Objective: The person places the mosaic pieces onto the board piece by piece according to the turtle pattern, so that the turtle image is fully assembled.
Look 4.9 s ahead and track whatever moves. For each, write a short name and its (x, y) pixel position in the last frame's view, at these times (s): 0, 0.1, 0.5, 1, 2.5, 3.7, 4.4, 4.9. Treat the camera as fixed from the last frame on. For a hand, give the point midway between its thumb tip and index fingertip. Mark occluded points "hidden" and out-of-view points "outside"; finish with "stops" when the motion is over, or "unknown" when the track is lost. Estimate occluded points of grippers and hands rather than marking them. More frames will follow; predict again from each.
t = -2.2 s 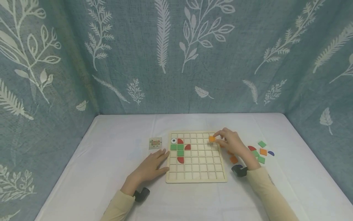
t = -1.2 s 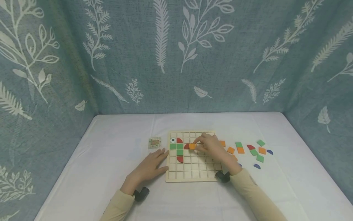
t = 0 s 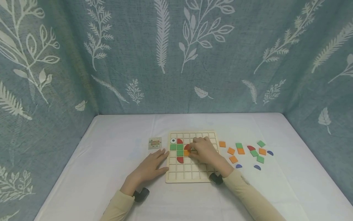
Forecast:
orange square tile: (222, 144) (222, 144) (222, 144) (222, 144) (222, 144) (222, 144) (218, 143) (209, 144)
right hand: (181, 152) (181, 152) (186, 150) (199, 144) (222, 145) (216, 143) (212, 142) (203, 143)

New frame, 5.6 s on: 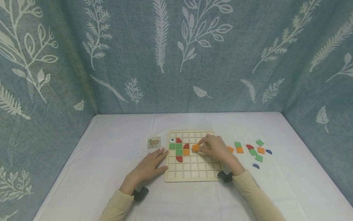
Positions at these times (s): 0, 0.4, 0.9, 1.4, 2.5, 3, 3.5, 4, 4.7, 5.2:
orange square tile: (196, 148) (190, 153) (187, 158) stops
green square tile: (238, 144) (238, 144) (238, 144) (238, 144) (238, 144) (238, 144) (238, 144) (238, 145) (237, 144) (230, 143)
right hand: (190, 146) (185, 152) (182, 157) (182, 158) (200, 147) (216, 144) (228, 143) (231, 143) (230, 142) (224, 142)

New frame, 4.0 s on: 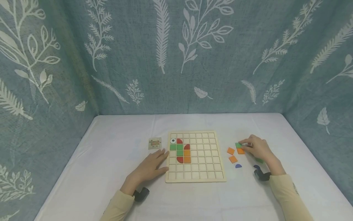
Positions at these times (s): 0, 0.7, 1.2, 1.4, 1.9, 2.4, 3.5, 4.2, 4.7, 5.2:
green square tile: (239, 145) (238, 145) (231, 144) (227, 143) (215, 144) (204, 146) (194, 147) stops
right hand: (232, 144) (231, 143) (224, 142) (220, 142) (208, 143) (197, 144) (188, 145) (190, 144) (200, 142) (211, 144)

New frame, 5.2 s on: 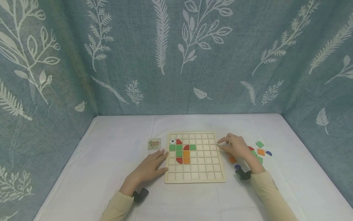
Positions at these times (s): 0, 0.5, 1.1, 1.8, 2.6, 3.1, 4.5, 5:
orange square tile: (230, 151) (230, 151) (230, 151) (227, 150) (214, 149) (207, 150) (193, 153) (193, 153)
right hand: (210, 144) (219, 148) (222, 148) (220, 149) (208, 147) (201, 149) (188, 152) (189, 152)

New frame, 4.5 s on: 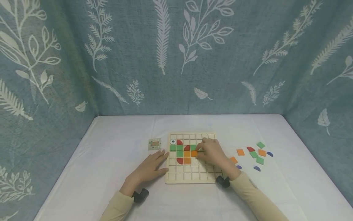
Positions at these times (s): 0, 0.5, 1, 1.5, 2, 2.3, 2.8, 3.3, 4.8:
green square tile: hidden hidden hidden hidden hidden hidden (254, 154) (254, 154) (244, 152)
right hand: (188, 153) (189, 153) (200, 148) (212, 148) (224, 149) (231, 150) (243, 153) (248, 155) (237, 151)

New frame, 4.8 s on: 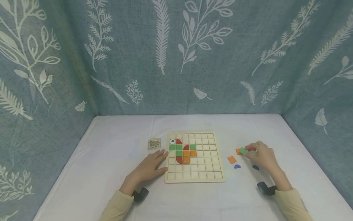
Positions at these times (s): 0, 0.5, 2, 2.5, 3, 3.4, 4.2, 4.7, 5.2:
green square tile: (243, 151) (227, 149) (197, 156) (195, 159) stops
right hand: (236, 150) (220, 148) (191, 154) (188, 157) (188, 158) (189, 157) (205, 152) (216, 154) (224, 156)

